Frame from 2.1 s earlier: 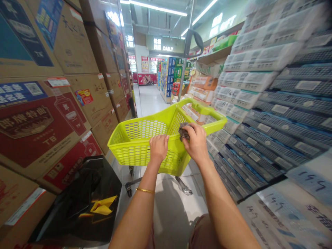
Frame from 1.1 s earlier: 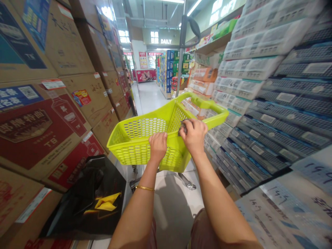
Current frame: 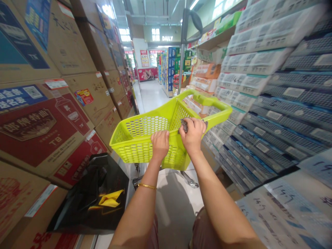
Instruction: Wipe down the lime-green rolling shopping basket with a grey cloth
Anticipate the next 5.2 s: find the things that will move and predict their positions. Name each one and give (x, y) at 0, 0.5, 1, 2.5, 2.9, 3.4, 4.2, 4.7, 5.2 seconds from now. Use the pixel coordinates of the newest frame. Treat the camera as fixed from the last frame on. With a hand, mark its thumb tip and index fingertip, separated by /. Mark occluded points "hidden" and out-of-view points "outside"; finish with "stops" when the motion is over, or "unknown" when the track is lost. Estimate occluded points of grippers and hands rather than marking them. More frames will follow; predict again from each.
grey cloth: (187, 125) (177, 128) (175, 129) (182, 130) (166, 136) (182, 130) (171, 133) (167, 134) (177, 130)
left hand: (168, 133)/(168, 134) (167, 133)/(168, 135) (168, 134)/(169, 135) (160, 138)/(161, 142) stops
right hand: (183, 126)/(183, 120) (172, 131)/(172, 125) (170, 131)/(170, 126) (179, 132)/(180, 126) (161, 137)/(162, 132) (179, 131)/(179, 125) (169, 135)/(168, 129) (163, 136)/(163, 131) (174, 133)/(174, 127)

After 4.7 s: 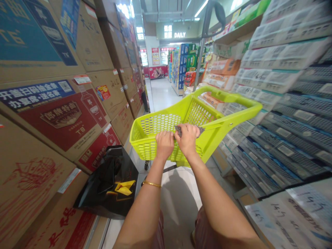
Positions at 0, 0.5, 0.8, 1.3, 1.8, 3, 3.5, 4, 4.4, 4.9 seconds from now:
grey cloth: (181, 129) (191, 126) (179, 130) (178, 131) (175, 132) (168, 134) (179, 129) (165, 134) (177, 130) (165, 135)
left hand: (172, 134)/(172, 139) (173, 134)/(173, 138) (172, 134)/(173, 139) (162, 135)/(162, 138) (159, 139)/(160, 143) stops
right hand: (177, 131)/(177, 127) (188, 128)/(188, 122) (177, 131)/(176, 127) (175, 132)/(175, 128) (172, 133)/(173, 130) (164, 136)/(164, 131) (176, 131)/(176, 127) (161, 136)/(161, 131) (174, 132)/(174, 127) (161, 136)/(162, 131)

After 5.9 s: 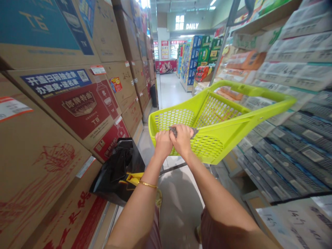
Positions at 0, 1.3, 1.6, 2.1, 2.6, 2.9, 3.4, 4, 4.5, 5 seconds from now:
grey cloth: (175, 131) (183, 128) (189, 127) (177, 130) (184, 128) (175, 131) (183, 130) (172, 134) (170, 134) (180, 131)
left hand: (170, 134)/(172, 137) (170, 133)/(170, 138) (170, 133)/(170, 138) (169, 133)/(170, 138) (170, 133)/(171, 138) (169, 134)/(171, 138) (167, 135)/(167, 141) stops
right hand: (173, 131)/(172, 127) (181, 129)/(181, 125) (187, 127)/(187, 124) (174, 132)/(173, 127) (182, 129)/(181, 125) (172, 132)/(171, 127) (180, 130)/(180, 127) (169, 137)/(169, 131) (168, 136)/(168, 131) (177, 132)/(177, 128)

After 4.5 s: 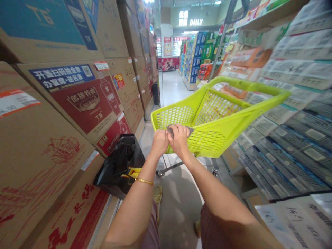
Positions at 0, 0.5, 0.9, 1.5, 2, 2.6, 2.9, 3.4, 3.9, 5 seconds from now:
grey cloth: (172, 130) (182, 128) (174, 129) (184, 126) (178, 129) (183, 128) (178, 129) (188, 127) (181, 128) (193, 124)
left hand: (167, 131)/(169, 137) (166, 131)/(167, 137) (168, 131)/(169, 136) (165, 130)/(166, 136) (172, 130)/(174, 135) (171, 129)/(172, 134) (171, 129)/(172, 134) (172, 129)/(172, 134) (171, 129)/(172, 134) (179, 129)/(179, 133)
right hand: (170, 132)/(170, 127) (179, 129)/(179, 124) (171, 130)/(171, 126) (181, 128)/(181, 123) (174, 131)/(175, 125) (180, 129)/(180, 123) (173, 131)/(173, 126) (185, 128)/(184, 123) (179, 131)/(178, 125) (191, 125)/(190, 120)

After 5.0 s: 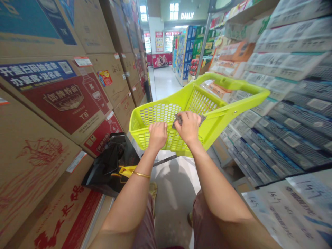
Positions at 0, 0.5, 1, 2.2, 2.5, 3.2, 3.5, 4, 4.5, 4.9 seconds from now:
grey cloth: (180, 119) (170, 122) (182, 119) (176, 120) (172, 122) (174, 122) (176, 121) (175, 121) (183, 119) (172, 122)
right hand: (177, 121)/(177, 116) (166, 125)/(166, 119) (179, 120)/(179, 115) (174, 123)/(174, 117) (169, 124)/(169, 119) (170, 123)/(171, 118) (173, 122)/(173, 118) (173, 122)/(173, 118) (179, 120)/(179, 115) (169, 124)/(169, 119)

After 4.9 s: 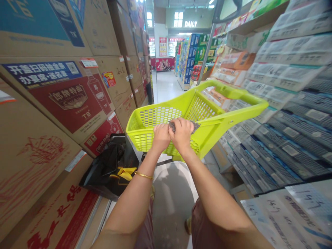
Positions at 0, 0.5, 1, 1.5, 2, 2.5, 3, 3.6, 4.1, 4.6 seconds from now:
grey cloth: (174, 126) (188, 122) (182, 124) (193, 120) (186, 123) (182, 124) (197, 119) (179, 125) (182, 123) (186, 122)
left hand: (169, 128)/(171, 132) (169, 127)/(170, 131) (177, 127)/(178, 130) (178, 125)/(178, 130) (177, 126)/(178, 130) (178, 127)/(179, 130) (179, 126)/(179, 130) (174, 127)/(175, 131) (173, 125)/(172, 130) (182, 126)/(183, 129)
right hand: (171, 127)/(171, 122) (186, 123)/(186, 117) (178, 125)/(179, 120) (190, 122)/(191, 116) (184, 124)/(184, 119) (180, 125)/(180, 121) (194, 121)/(194, 115) (176, 125)/(176, 121) (180, 125)/(180, 120) (183, 124)/(183, 119)

